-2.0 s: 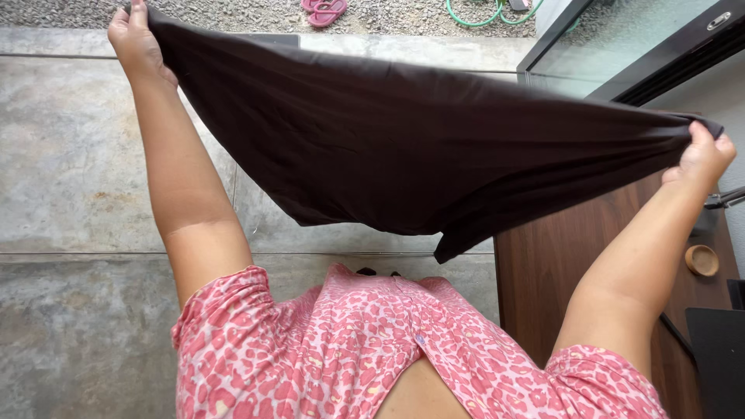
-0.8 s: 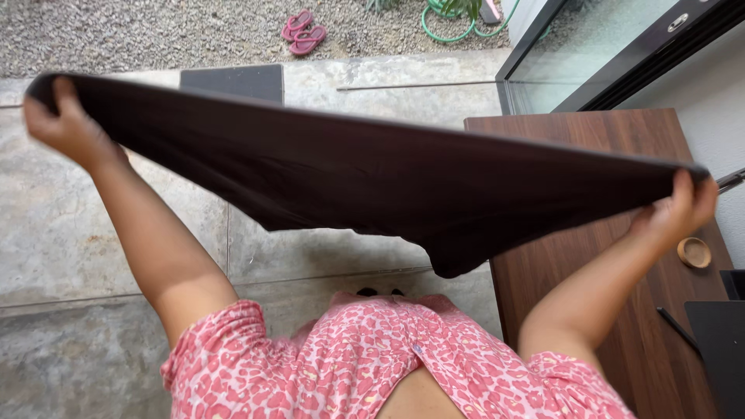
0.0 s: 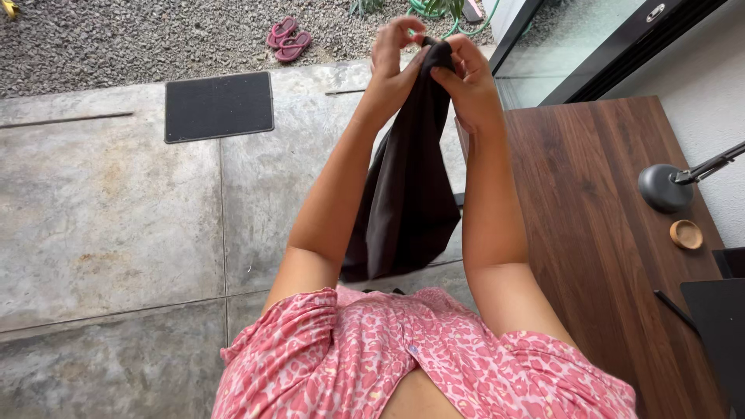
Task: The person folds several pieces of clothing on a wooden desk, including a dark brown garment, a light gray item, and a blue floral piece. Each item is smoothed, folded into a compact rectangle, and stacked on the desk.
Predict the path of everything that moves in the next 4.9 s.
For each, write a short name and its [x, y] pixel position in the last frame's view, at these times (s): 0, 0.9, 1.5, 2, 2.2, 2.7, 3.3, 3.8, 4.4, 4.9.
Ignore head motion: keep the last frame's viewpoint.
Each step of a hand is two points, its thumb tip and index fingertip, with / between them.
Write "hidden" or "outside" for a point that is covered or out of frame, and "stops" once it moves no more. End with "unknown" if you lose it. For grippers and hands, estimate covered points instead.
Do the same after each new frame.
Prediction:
dark brown cloth: [407, 180] [431, 137] [401, 196] [422, 79] [595, 210] [537, 252] [519, 277] [564, 291] [564, 237] [586, 232]
left hand: [423, 49]/[421, 28] [339, 193]/[332, 179] [289, 111]/[279, 90] [424, 80]/[428, 74] [555, 331]/[578, 337] [510, 404]/[529, 413] [524, 267]/[531, 265] [526, 164]/[523, 154] [587, 132]/[596, 111] [605, 125]/[608, 122]
right hand: [430, 67]/[438, 56] [540, 28]/[552, 33] [548, 156]/[557, 142] [656, 120]/[667, 114] [709, 227]/[724, 227] outside outside [568, 211]/[588, 205] [606, 179]/[623, 163] [625, 183]/[636, 176]

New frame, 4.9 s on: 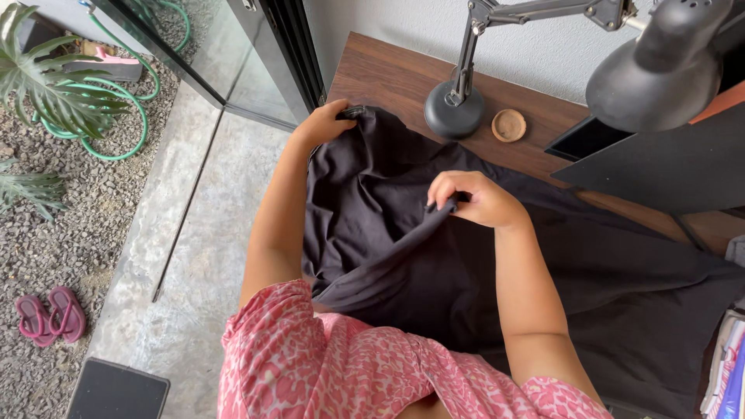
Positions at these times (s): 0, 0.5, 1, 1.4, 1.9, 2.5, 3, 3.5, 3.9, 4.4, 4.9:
dark brown cloth: [471, 262] [530, 292] [484, 295] [466, 291] [488, 290] [472, 280] [439, 332] outside outside outside outside
left hand: [353, 117]/[351, 109] [405, 216]/[408, 204] [283, 237]/[295, 227] [251, 238]/[248, 228] [268, 268]/[275, 261] [224, 268]/[225, 261] [114, 288]/[123, 275] outside/[29, 411] outside outside outside
right hand: [443, 212]/[444, 206] [417, 212]/[421, 189] [492, 312]/[486, 258] [586, 272]/[597, 258] [636, 279]/[660, 273] [622, 317]/[652, 298] outside outside outside outside outside

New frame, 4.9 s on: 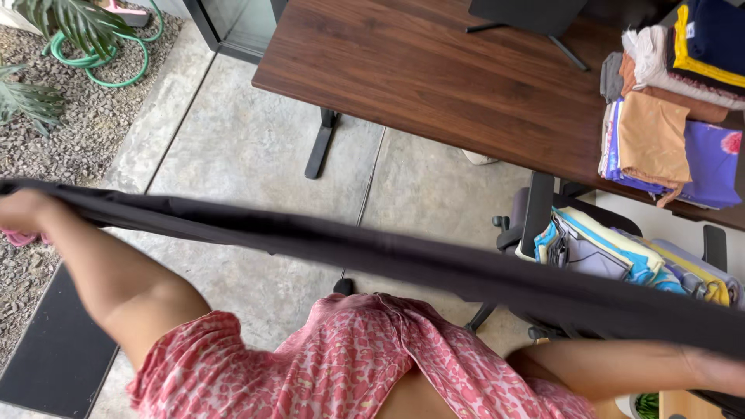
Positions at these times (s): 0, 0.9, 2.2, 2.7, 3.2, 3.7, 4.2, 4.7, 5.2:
dark brown cloth: [372, 254] [403, 233] [378, 151] [306, 63] outside [375, 36] [379, 49] [407, 59] outside
left hand: [41, 129]/[38, 121] [413, 186]/[424, 167] [257, 90]/[264, 94] unknown
right hand: [703, 237]/[720, 228] [484, 18]/[475, 37] [537, 135]/[532, 110] [396, 111]/[394, 91] [449, 138]/[462, 125] [497, 101]/[514, 106] [498, 41]/[513, 53] [553, 22]/[564, 19] [632, 34]/[639, 23]

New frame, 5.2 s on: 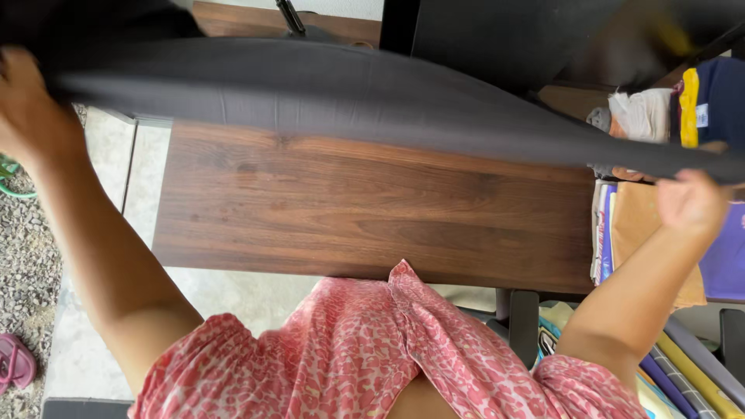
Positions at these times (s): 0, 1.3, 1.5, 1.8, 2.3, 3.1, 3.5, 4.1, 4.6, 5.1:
dark brown cloth: [349, 99] [348, 140] [348, 140] [354, 136] [396, 158] [407, 165] [380, 165] [374, 171] [369, 170] [373, 177]
right hand: [679, 165]/[688, 146] [460, 218]/[466, 192] [485, 212]/[485, 188] [521, 194]/[515, 183] [532, 139]/[542, 117] [395, 185]/[396, 157] [372, 200]/[367, 175] [374, 181]/[374, 159] [518, 183]/[514, 179] [435, 188]/[447, 165]

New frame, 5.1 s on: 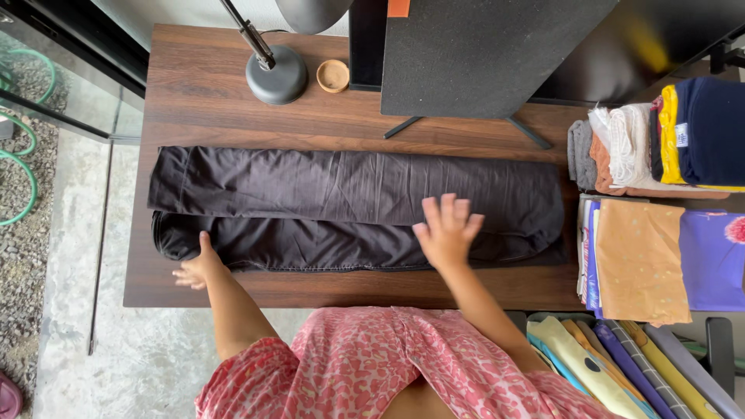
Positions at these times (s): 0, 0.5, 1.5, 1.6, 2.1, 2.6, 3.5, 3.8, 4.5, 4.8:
dark brown cloth: [359, 209] [368, 208] [423, 197] [378, 194] [331, 206] [349, 206] [359, 214] [354, 217] [240, 238] [204, 212]
left hand: [199, 236]/[174, 254] [270, 211]/[253, 189] [317, 138]/[342, 137] [258, 166]/[277, 154] [177, 217]/[155, 203] [191, 170]/[189, 167] [398, 213]/[392, 186] [434, 227]/[428, 199] [202, 188]/[258, 174] [179, 207]/[166, 192]
right hand: [422, 227]/[433, 204] [368, 190]/[360, 175] [382, 150]/[368, 137] [305, 156]/[291, 144] [317, 221]/[315, 184] [318, 228]/[318, 194] [535, 231]/[568, 226] [537, 242]/[545, 233] [271, 208]/[272, 166] [245, 207]/[251, 181]

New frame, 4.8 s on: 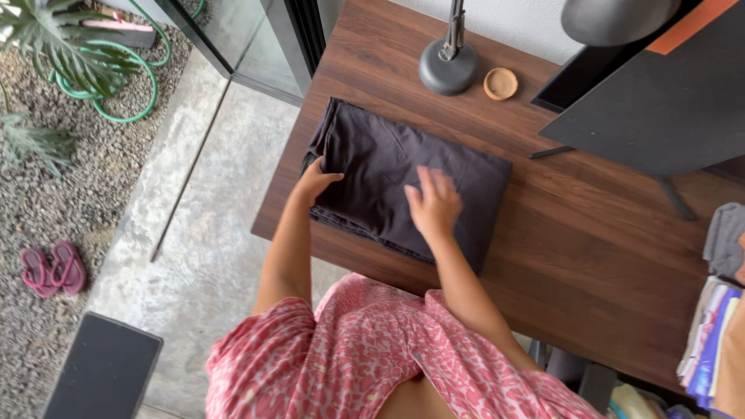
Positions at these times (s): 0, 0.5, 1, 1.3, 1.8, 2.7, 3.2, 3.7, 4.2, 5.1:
dark brown cloth: [404, 186] [409, 178] [409, 178] [409, 186] [376, 162] [355, 166] [355, 166] [363, 171] [485, 236] outside
left hand: [346, 169]/[332, 150] [333, 158]/[323, 128] [400, 210]/[402, 181] [411, 222]/[413, 192] [328, 145]/[359, 157] [365, 217]/[358, 178] [358, 159]/[360, 140] [335, 163]/[317, 160] [441, 208]/[434, 197] [699, 404]/[701, 373]
right hand: [410, 190]/[424, 168] [448, 198]/[472, 181] [479, 183]/[505, 169] [481, 226]/[503, 226] [348, 198]/[371, 148] [375, 156]/[385, 132] [350, 199]/[358, 170] [397, 191]/[420, 188] [499, 264]/[508, 238] outside

